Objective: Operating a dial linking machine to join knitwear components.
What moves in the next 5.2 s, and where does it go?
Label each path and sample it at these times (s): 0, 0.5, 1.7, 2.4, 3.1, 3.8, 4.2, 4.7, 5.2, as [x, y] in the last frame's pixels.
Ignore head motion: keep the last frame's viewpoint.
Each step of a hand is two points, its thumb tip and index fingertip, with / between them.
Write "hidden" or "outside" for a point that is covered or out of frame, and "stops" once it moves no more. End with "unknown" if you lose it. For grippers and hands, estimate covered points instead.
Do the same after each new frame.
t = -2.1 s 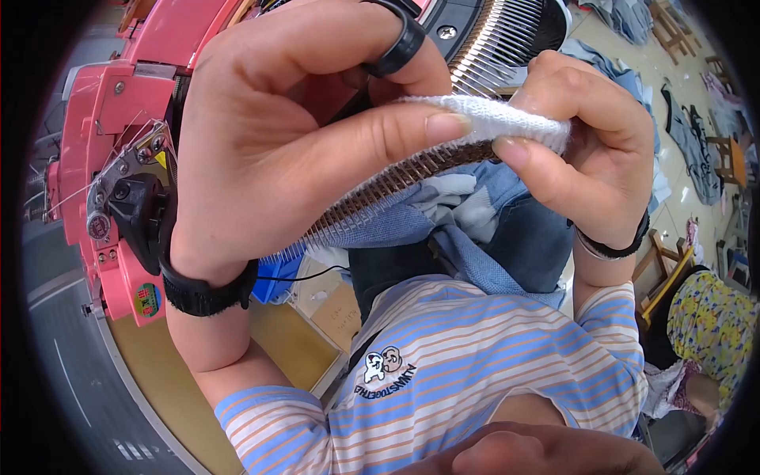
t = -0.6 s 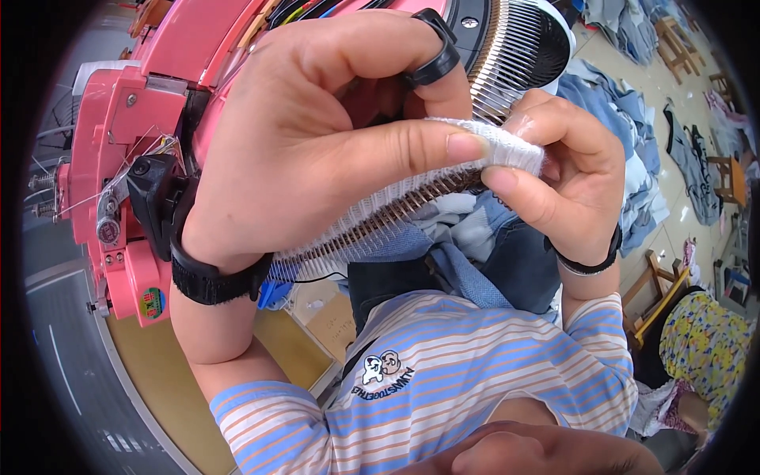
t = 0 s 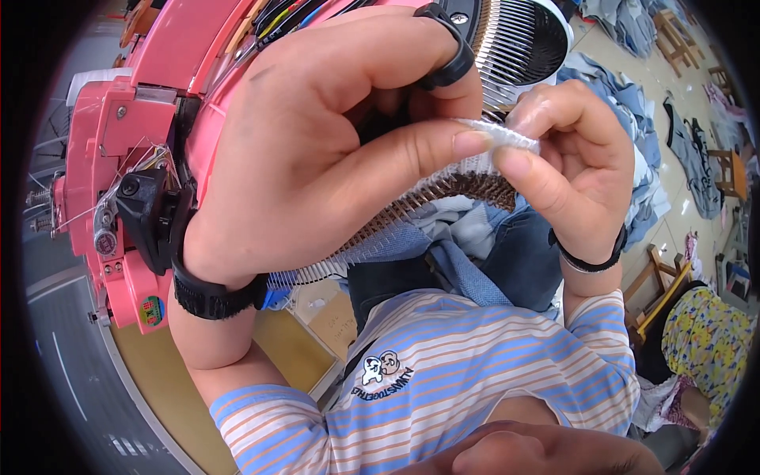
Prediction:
white ribbed knit strip: [430, 178] [419, 178] [410, 173] [413, 164] [410, 163] [407, 157] [405, 159] [393, 158] [347, 190]
left hand: [477, 149]/[447, 123] [474, 160]/[457, 130] [471, 133]/[453, 115] [469, 120]/[461, 98] [470, 121]/[462, 99] [458, 95]/[449, 74] [454, 103]/[451, 77] [434, 81]/[434, 56] [447, 51]/[405, 50]
right hand: [506, 178]/[516, 134] [485, 199]/[498, 154] [479, 173]/[463, 145] [502, 169]/[510, 133] [510, 158]/[521, 130] [506, 157]/[516, 113] [512, 154]/[523, 115] [524, 113]/[540, 81] [472, 157]/[437, 150]

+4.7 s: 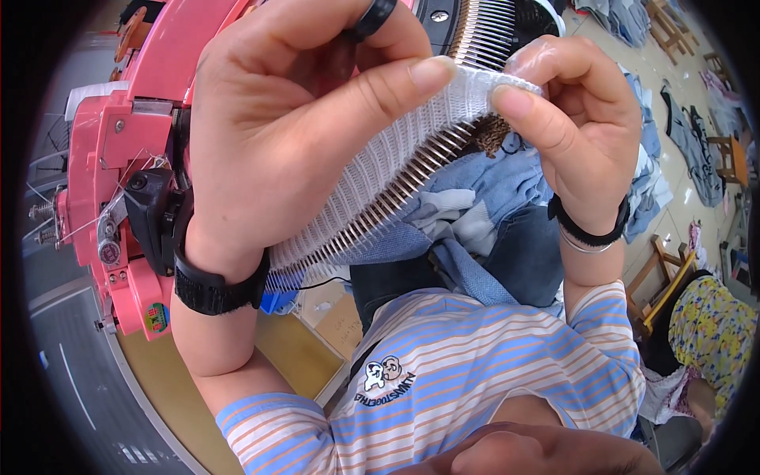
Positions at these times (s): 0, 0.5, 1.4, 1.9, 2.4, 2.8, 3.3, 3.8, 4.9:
white ribbed knit strip: [382, 157] [340, 191] [338, 225] stops
blue knit panel with dark edge: [392, 243] [392, 243] [363, 228] [369, 246] [363, 263] [372, 270] [402, 222] [410, 218] [386, 213]
left hand: [414, 79]/[413, 54] [423, 49]/[382, 51] [256, 264]/[243, 256] [260, 268]/[240, 275] [247, 286]/[255, 300] [250, 287]/[243, 302] [251, 264]/[239, 273] [259, 267]/[234, 277] [211, 238]/[203, 250]
right hand: [510, 106]/[524, 72] [460, 152]/[421, 146] [378, 199]/[370, 193] [356, 277]/[337, 266] [341, 301]/[299, 297] [333, 324]/[301, 299] [282, 305]/[273, 291] [287, 297]/[287, 285] [279, 289]/[276, 278]

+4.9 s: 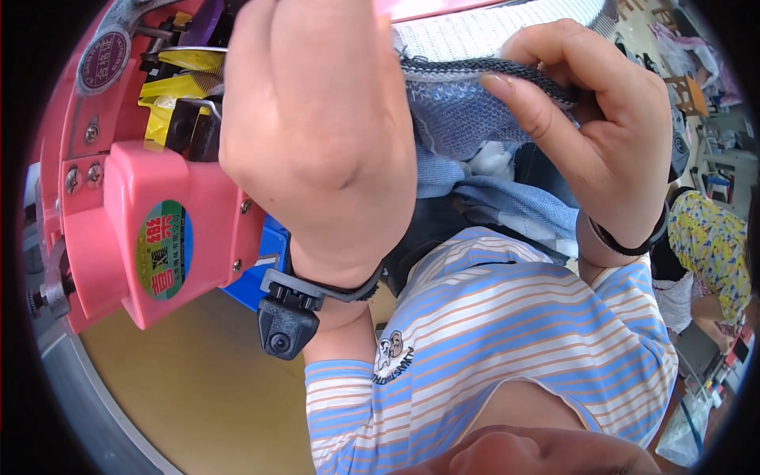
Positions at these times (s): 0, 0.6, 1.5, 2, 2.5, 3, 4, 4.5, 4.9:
blue knit panel with dark edge: [457, 113] [473, 115] [506, 100] [480, 112] [478, 112] [482, 112] [453, 152] [458, 146] [456, 160]
left hand: [371, 25]/[362, 31] [423, 100]/[418, 89] [432, 92]/[458, 87] [430, 95]/[437, 90] [431, 107]/[416, 95] [421, 104]/[420, 96] [416, 143]/[402, 139] [419, 139]/[420, 139] [430, 141]/[444, 123]
right hand: [498, 89]/[510, 64] [519, 113]/[533, 85] [559, 105]/[581, 56] [556, 140]/[557, 104] [578, 125]/[586, 86] [566, 112]/[583, 72] [507, 161]/[505, 129] [512, 166]/[512, 133] [496, 156]/[487, 129]

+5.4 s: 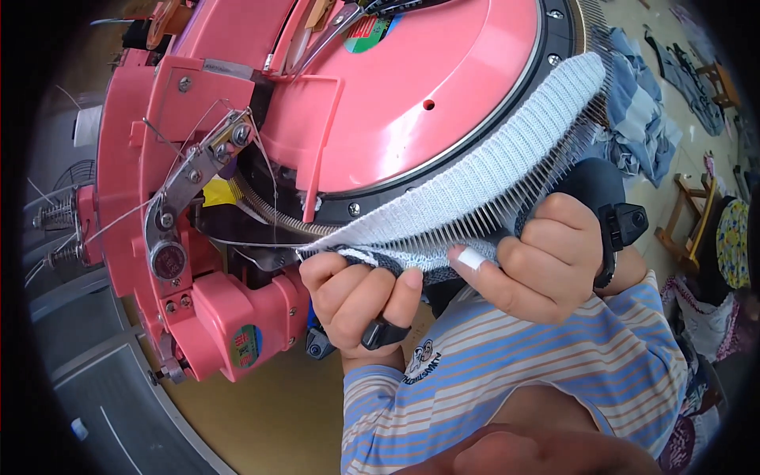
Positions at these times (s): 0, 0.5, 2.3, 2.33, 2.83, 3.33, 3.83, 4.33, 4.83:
blue knit panel with dark edge: [437, 264] [440, 268] [474, 259] [474, 259] [439, 262] [433, 270] [428, 281] [431, 273] [444, 247]
left hand: [410, 261]/[424, 274] [426, 275]/[435, 275] [436, 268]/[446, 272] [435, 266]/[442, 267] [398, 255]/[417, 246] [401, 270]/[399, 281] [393, 278]/[384, 288] [390, 273]/[388, 260] [424, 252]/[437, 238]
right hand: [485, 253]/[467, 252] [488, 258]/[485, 251] [520, 268]/[524, 255] [519, 266]/[522, 255] [485, 266]/[489, 259] [518, 254]/[496, 237] [495, 282]/[480, 262] [472, 278]/[464, 260] [526, 210]/[526, 192]

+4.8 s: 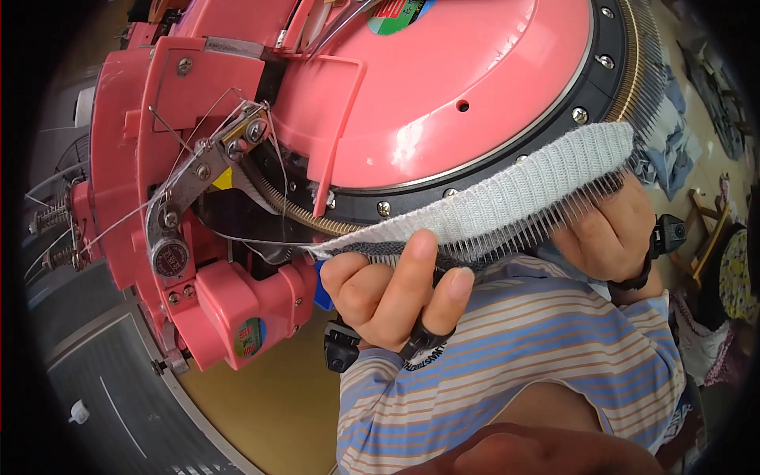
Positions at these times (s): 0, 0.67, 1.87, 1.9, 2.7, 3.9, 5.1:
blue knit panel with dark edge: [465, 258] [465, 283] [512, 197] [517, 198] [568, 304] [504, 240] [489, 271]
left hand: [444, 261]/[461, 251] [427, 278]/[436, 288] [433, 193]/[424, 163] [438, 196]/[432, 165] [486, 281]/[490, 224] [480, 285]/[457, 264] [429, 271]/[436, 279]
right hand: [555, 224]/[559, 208] [535, 277]/[530, 261] [595, 211]/[605, 170] [595, 210]/[602, 169] [619, 278]/[693, 229] [590, 208]/[601, 211] [586, 257]/[594, 252]

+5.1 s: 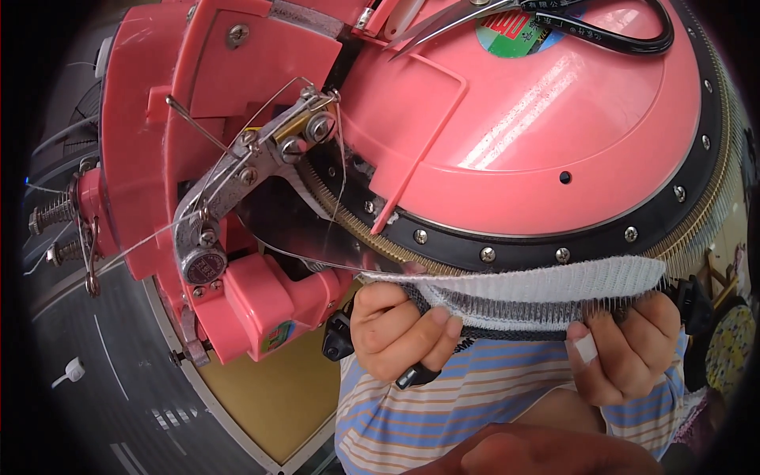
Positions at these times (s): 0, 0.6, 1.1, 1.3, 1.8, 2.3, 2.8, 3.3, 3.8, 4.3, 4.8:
blue knit panel with dark edge: [505, 325] [497, 325] [497, 324] [498, 326] [516, 332] [509, 334] [512, 336] [529, 338] [520, 338] [519, 323] [522, 326]
left hand: [456, 307]/[463, 321] [447, 316]/[448, 323] [446, 314]/[442, 331] [437, 328]/[429, 355] [457, 316]/[472, 329] [450, 309]/[460, 326] [454, 310]/[459, 320] [489, 329]/[506, 342] [481, 335]/[481, 344] [489, 350]/[491, 350] [493, 312]/[459, 350]

